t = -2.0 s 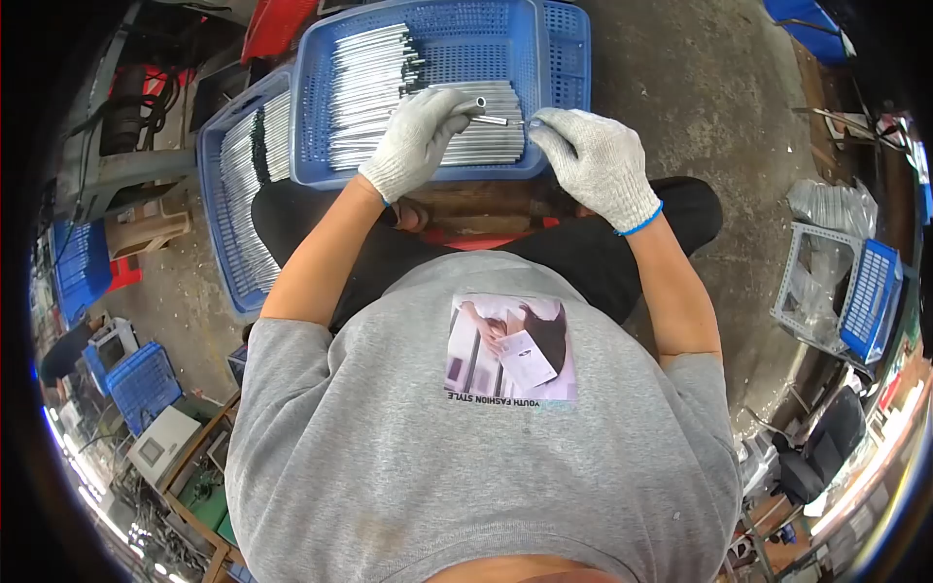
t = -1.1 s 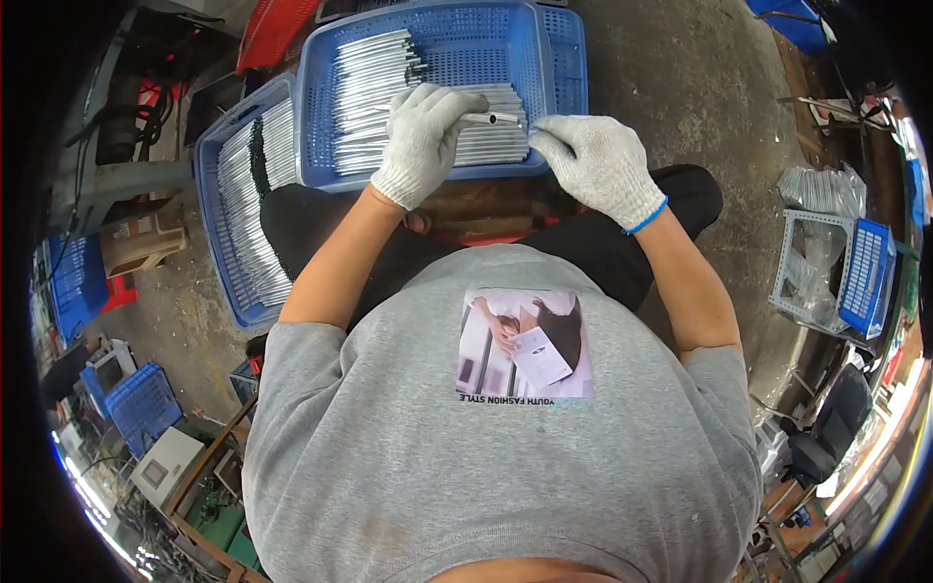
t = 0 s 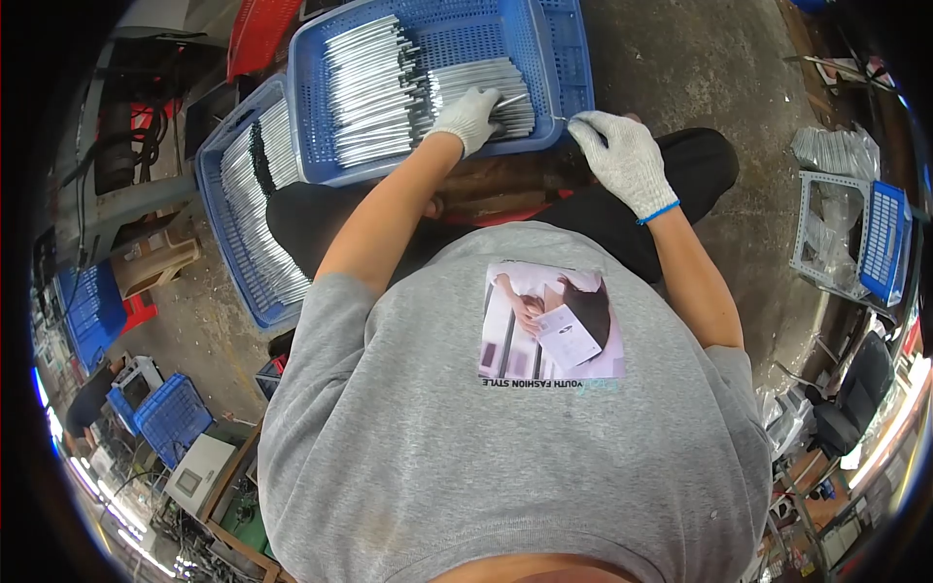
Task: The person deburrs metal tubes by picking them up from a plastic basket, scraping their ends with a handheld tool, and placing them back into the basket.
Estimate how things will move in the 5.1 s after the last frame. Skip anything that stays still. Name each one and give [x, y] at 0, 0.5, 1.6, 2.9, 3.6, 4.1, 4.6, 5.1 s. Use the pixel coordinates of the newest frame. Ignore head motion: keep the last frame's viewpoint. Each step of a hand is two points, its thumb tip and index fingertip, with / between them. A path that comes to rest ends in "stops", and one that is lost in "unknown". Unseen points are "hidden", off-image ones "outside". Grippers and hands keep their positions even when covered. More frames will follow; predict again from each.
small handheld deburring tool: [566, 120] [565, 132] [551, 137] [545, 142] [564, 128] [562, 138] [553, 142] [549, 141]
left hand: [495, 118]/[492, 106] [505, 132]/[498, 124] [510, 136]/[516, 131] [508, 129]/[515, 117] [502, 131]/[496, 128] [500, 138]/[505, 134] [498, 134]/[512, 129] [492, 133]/[514, 122]
right hand: [575, 130]/[579, 123] [571, 142]/[576, 138] [562, 147]/[567, 142] [557, 146]/[558, 143] [569, 137]/[575, 133] [568, 146]/[573, 142] [562, 149]/[566, 143] [561, 150]/[565, 144]

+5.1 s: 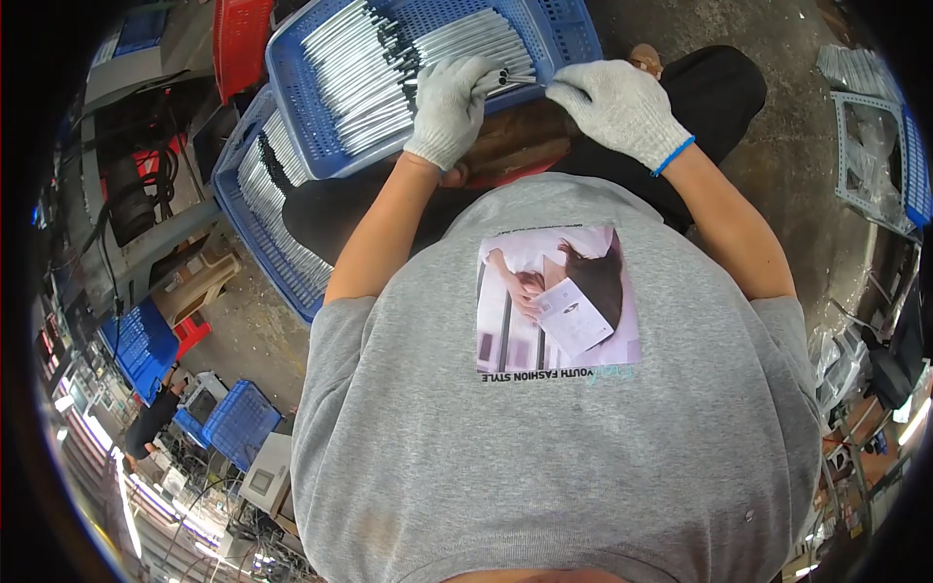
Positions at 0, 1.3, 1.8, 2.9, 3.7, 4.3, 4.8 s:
small handheld deburring tool: [542, 85] [562, 69] [565, 79] [557, 76] [548, 86] stops
left hand: [481, 89]/[500, 72] [492, 76]/[497, 70] [504, 88]/[493, 88] [493, 84]/[499, 80] [484, 84]/[504, 66] stops

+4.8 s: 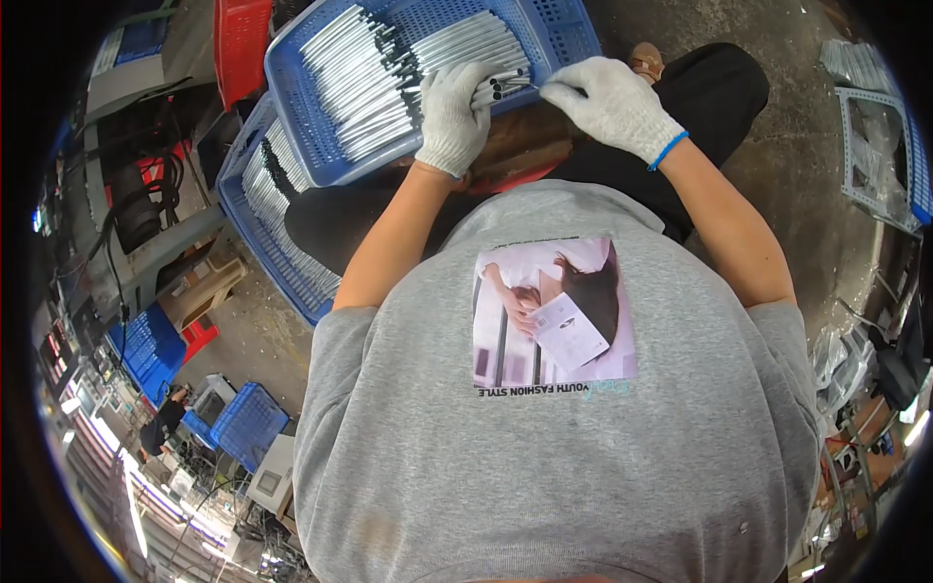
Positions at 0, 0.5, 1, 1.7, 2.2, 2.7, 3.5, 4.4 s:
small handheld deburring tool: [538, 87] [564, 71] [558, 80] [549, 80] [545, 81] [542, 84] [559, 77] [568, 67]
bunch of silver metal tubes: [478, 86] [498, 64] hidden hidden hidden hidden hidden hidden
bunch of silver metal tubes: hidden hidden [496, 76] [494, 75] [490, 87] [488, 96] [501, 64] hidden
left hand: [479, 91]/[502, 68] [499, 76]/[496, 69] [498, 92]/[492, 88] [490, 91]/[492, 89] [486, 90]/[508, 76] [489, 93]/[511, 76] [493, 79]/[492, 69] [497, 76]/[508, 64]
right hand: [551, 89]/[558, 91] [572, 77]/[583, 76] [564, 86]/[573, 84] [561, 88]/[567, 81] [560, 84]/[566, 80] [557, 87]/[565, 84] [569, 82]/[577, 75] [581, 77]/[582, 65]

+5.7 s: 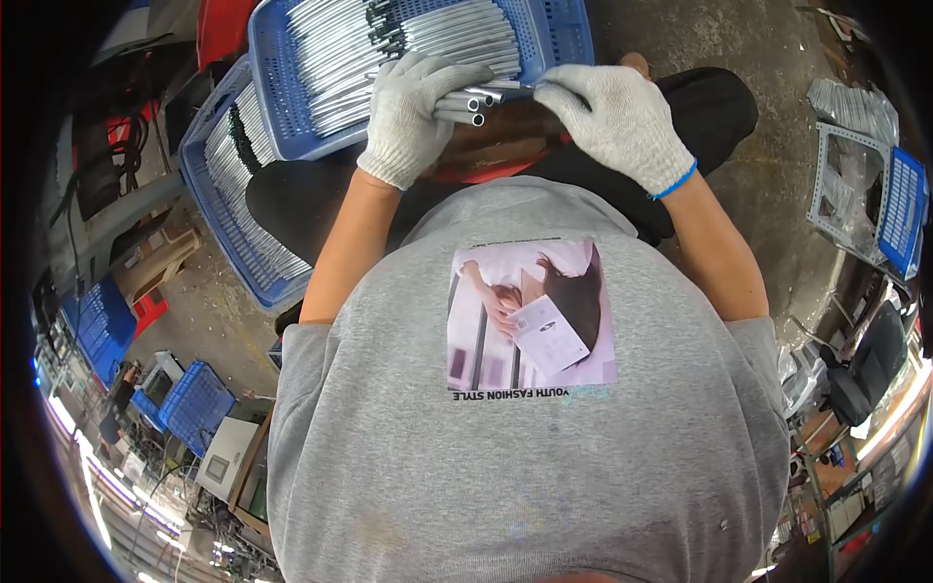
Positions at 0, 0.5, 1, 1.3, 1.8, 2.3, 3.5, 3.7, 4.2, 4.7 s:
small handheld deburring tool: [531, 87] [525, 88] [491, 87] [465, 86] [424, 92] [410, 86] [539, 83] [540, 84] [554, 72] [542, 84]
bunch of silver metal tubes: [459, 102] [454, 108] [422, 112] [367, 80] hidden hidden hidden hidden hidden hidden
left hand: [456, 98]/[486, 76] [458, 104]/[481, 79] [426, 106]/[447, 76] [352, 90]/[370, 66] [349, 72]/[349, 70] [350, 65]/[353, 63] [488, 89]/[483, 80] [486, 85]/[484, 72] [480, 74]/[490, 56] [470, 87]/[488, 71]
right hand: [547, 95]/[553, 91] [541, 94]/[543, 91] [508, 95]/[508, 91] [472, 94]/[477, 83] [421, 96]/[434, 84] [405, 95]/[422, 81] [548, 93]/[555, 86] [550, 93]/[557, 86] [560, 83]/[567, 77] [555, 92]/[561, 85]

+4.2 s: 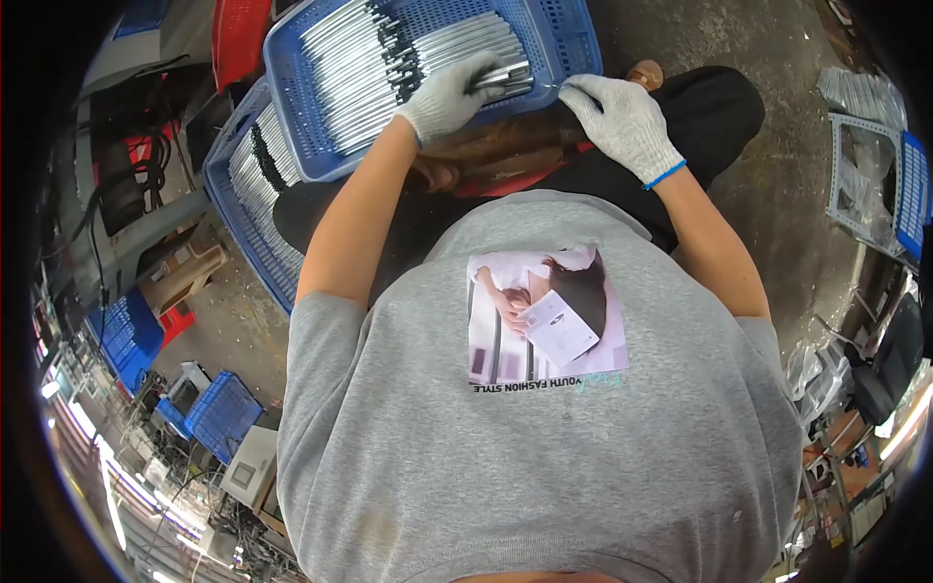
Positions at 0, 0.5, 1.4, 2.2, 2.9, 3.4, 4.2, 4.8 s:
small handheld deburring tool: [560, 86] [549, 99] [543, 102] [523, 104] [510, 107] [504, 114] [501, 124] [489, 132]
bunch of silver metal tubes: [493, 79] [494, 94] [483, 105] [381, 109] hidden hidden hidden hidden
bunch of silver metal tubes: hidden hidden hidden hidden [432, 105] [445, 118] [446, 130] [441, 136]
left hand: [491, 91]/[499, 73] [482, 105]/[498, 88] [478, 108]/[500, 88] [383, 109]/[392, 90] [432, 120]/[440, 99] [444, 121]/[457, 105] [446, 137]/[468, 109] [437, 144]/[462, 115]
right hand: [566, 96]/[574, 89] [562, 106]/[568, 98] [557, 107]/[560, 101] [533, 113]/[538, 104] [522, 120]/[528, 111] [514, 123]/[520, 114] [512, 124]/[528, 124] [502, 136]/[508, 128]

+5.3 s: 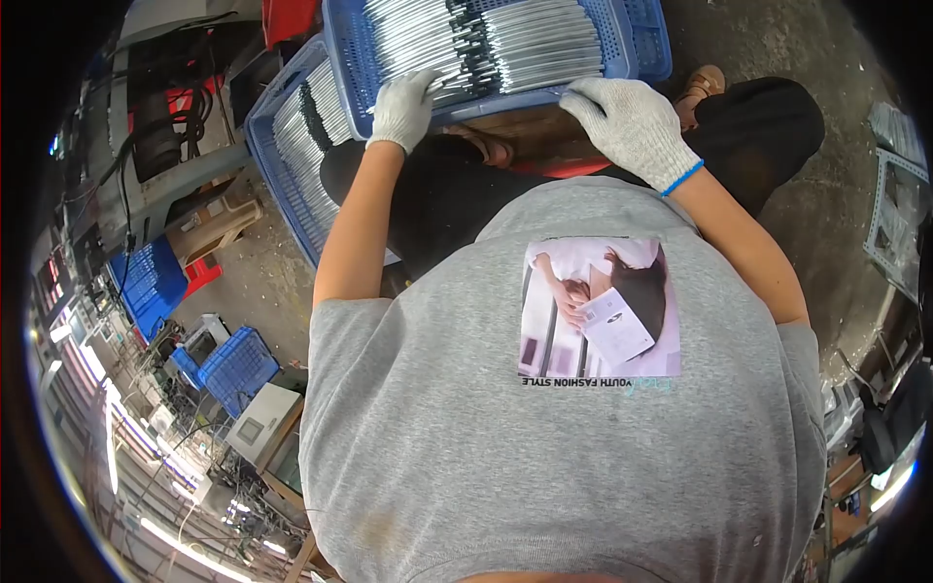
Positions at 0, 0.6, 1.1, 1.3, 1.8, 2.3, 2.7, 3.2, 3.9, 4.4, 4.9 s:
small handheld deburring tool: [561, 92] [564, 93] [559, 103] [553, 104] [552, 109] [544, 113] [548, 92] [550, 92] [546, 104] stops
bunch of silver metal tubes: hidden [493, 86] [500, 101] [498, 102] [497, 109] [492, 115] [436, 87] hidden hidden hidden hidden
bunch of silver metal tubes: hidden hidden hidden hidden hidden hidden hidden [478, 94] [493, 102] [494, 106] [490, 110]
left hand: [428, 90]/[438, 72] [497, 99]/[509, 81] [514, 108]/[525, 92] [516, 106]/[526, 90] [515, 110]/[526, 92] [502, 114]/[521, 96] [437, 92]/[449, 75] [480, 101]/[497, 83] [505, 102]/[525, 87] [508, 103]/[523, 85] [501, 105]/[517, 87]
right hand: [568, 101]/[576, 98] [574, 105]/[583, 103] [573, 110]/[584, 110] [571, 112]/[577, 109] [570, 113]/[575, 110] [559, 116]/[565, 116] [557, 102]/[565, 98] [557, 104]/[569, 101] [564, 110]/[571, 105] [561, 105]/[576, 106] [554, 105]/[567, 108]

